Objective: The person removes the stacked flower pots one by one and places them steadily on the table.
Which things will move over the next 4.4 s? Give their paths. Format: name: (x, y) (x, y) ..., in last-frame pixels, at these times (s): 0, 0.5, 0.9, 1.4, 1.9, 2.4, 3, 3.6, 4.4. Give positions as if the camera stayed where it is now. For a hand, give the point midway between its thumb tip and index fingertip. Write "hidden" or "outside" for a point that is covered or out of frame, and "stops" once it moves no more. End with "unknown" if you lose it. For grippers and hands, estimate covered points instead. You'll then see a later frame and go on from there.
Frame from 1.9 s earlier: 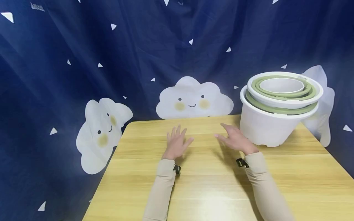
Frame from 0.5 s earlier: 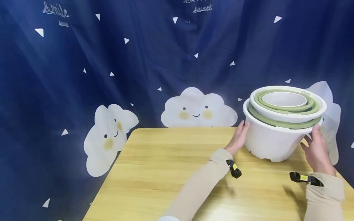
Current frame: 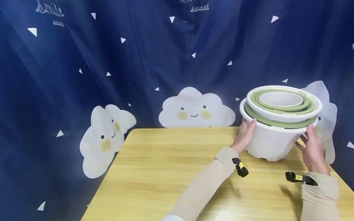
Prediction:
stack of large white and green flower pots: (277, 130) (262, 129) (246, 132) stops
small white flower pot: (280, 100) (264, 100) (247, 103) (247, 103) stops
small green flower pot with label: (280, 109) (265, 109) (247, 113) (244, 113) stops
left hand: (250, 116) (236, 117) (219, 120) (219, 120) (217, 120) (216, 120) (227, 106) (240, 112) (242, 108)

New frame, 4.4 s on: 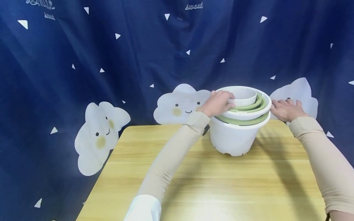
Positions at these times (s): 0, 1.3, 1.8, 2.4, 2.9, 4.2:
small white flower pot: (240, 96) (223, 82) (194, 87) (169, 106) (160, 119) (160, 125)
left hand: (235, 103) (215, 85) (187, 89) (165, 108) (156, 120) (157, 130)

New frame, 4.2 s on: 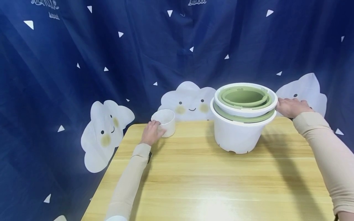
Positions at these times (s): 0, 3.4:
small green flower pot with label: (244, 97) (248, 87)
left hand: (161, 128) (237, 95)

